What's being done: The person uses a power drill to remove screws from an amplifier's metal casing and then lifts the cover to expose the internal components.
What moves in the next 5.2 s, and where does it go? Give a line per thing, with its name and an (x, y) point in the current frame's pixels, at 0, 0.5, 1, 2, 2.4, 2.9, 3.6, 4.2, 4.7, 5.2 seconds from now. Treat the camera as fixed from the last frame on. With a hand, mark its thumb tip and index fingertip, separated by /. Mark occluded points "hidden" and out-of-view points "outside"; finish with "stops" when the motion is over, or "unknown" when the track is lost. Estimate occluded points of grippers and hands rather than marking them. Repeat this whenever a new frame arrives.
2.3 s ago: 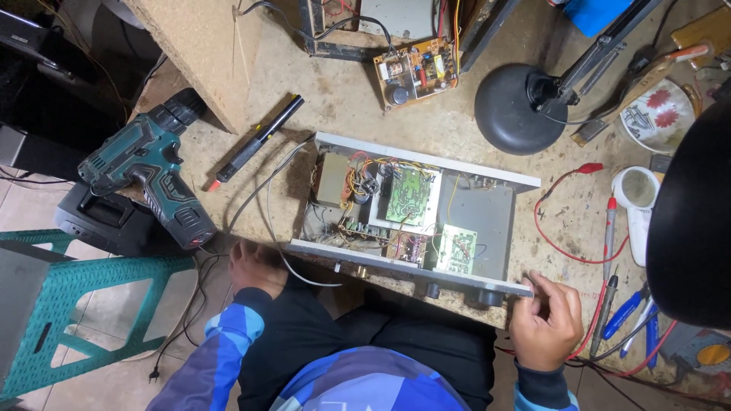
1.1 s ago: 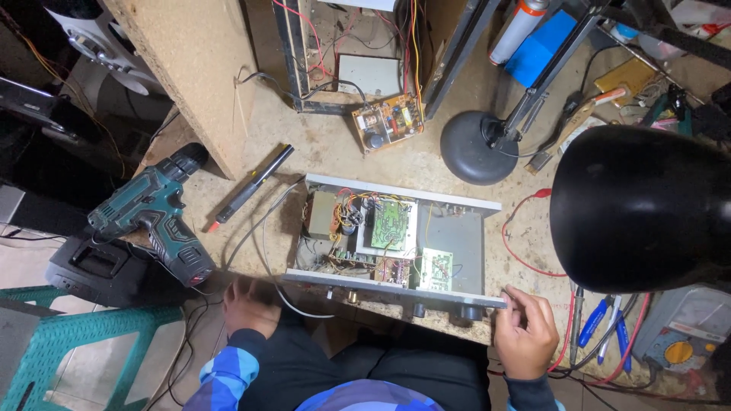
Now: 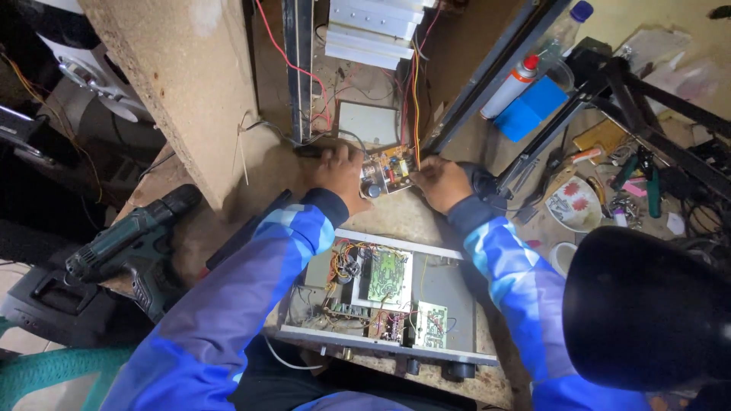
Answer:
small orange power supply circuit board: (386, 171) (367, 167) (364, 167) (341, 162) (334, 169) (339, 172) (357, 137) (367, 112) (381, 128) (381, 128)
black swing-arm desk lamp: (480, 188) (480, 188) (480, 188) (467, 195) (481, 177) (487, 172) (504, 183) stops
left hand: (368, 209)/(354, 162) (342, 188)/(338, 145) (343, 189)/(338, 147) (318, 186)/(313, 138) (308, 188)/(300, 139) (339, 189)/(312, 148) (348, 162)/(316, 119) (363, 139)/(332, 100) (355, 143)/(336, 142) (311, 105)/(288, 99)
right hand: (415, 178)/(417, 173) (393, 179)/(395, 176) (393, 179)/(396, 178) (459, 227)/(462, 201) (477, 217)/(482, 189) (470, 201)/(476, 181) (402, 152)/(404, 155) (388, 145)/(382, 132) (432, 141)/(461, 130) (427, 134)/(441, 131)

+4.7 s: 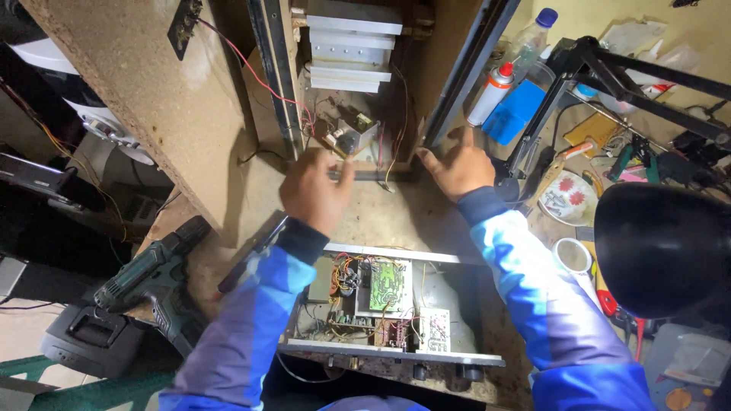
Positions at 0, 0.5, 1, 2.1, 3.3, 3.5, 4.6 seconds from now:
open wooden speaker cabinet: (365, 73) (366, 86) (368, 120) (371, 151) stops
red and yellow wire bundle with white connector: (403, 131) (403, 131) (403, 131) (403, 131) (393, 197) (395, 200) (372, 189)
left hand: (346, 162)/(328, 163) (305, 132)/(283, 129) (307, 159)/(285, 157) (335, 234)/(325, 227) (335, 246)/(331, 243) (349, 233)/(352, 226) (332, 242)/(336, 233)
right hand: (418, 153)/(447, 139) (416, 146)/(430, 142) (422, 170)/(437, 171) (508, 297)/(516, 280) (518, 334)/(518, 327) stops

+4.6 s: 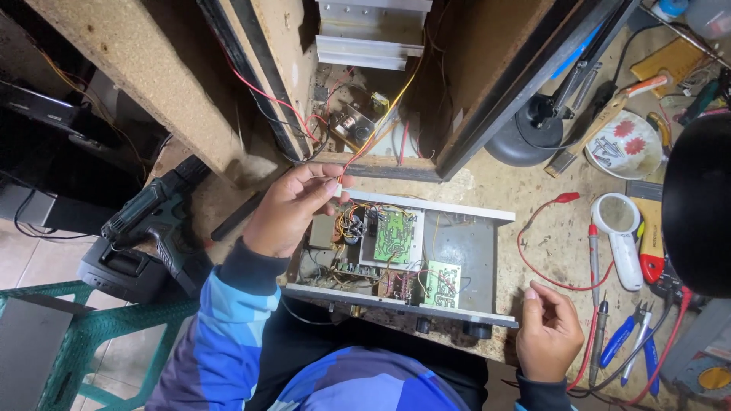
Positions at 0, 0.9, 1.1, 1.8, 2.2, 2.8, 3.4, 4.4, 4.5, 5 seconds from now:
left hand: (333, 186)/(339, 176) (333, 190)/(343, 181) (337, 187)/(347, 178) (340, 179)/(345, 179) (335, 178)/(343, 177) (337, 188)/(336, 177) (368, 214)/(368, 195) (348, 196)/(360, 187) (346, 196)/(359, 186) (334, 192)/(350, 185)

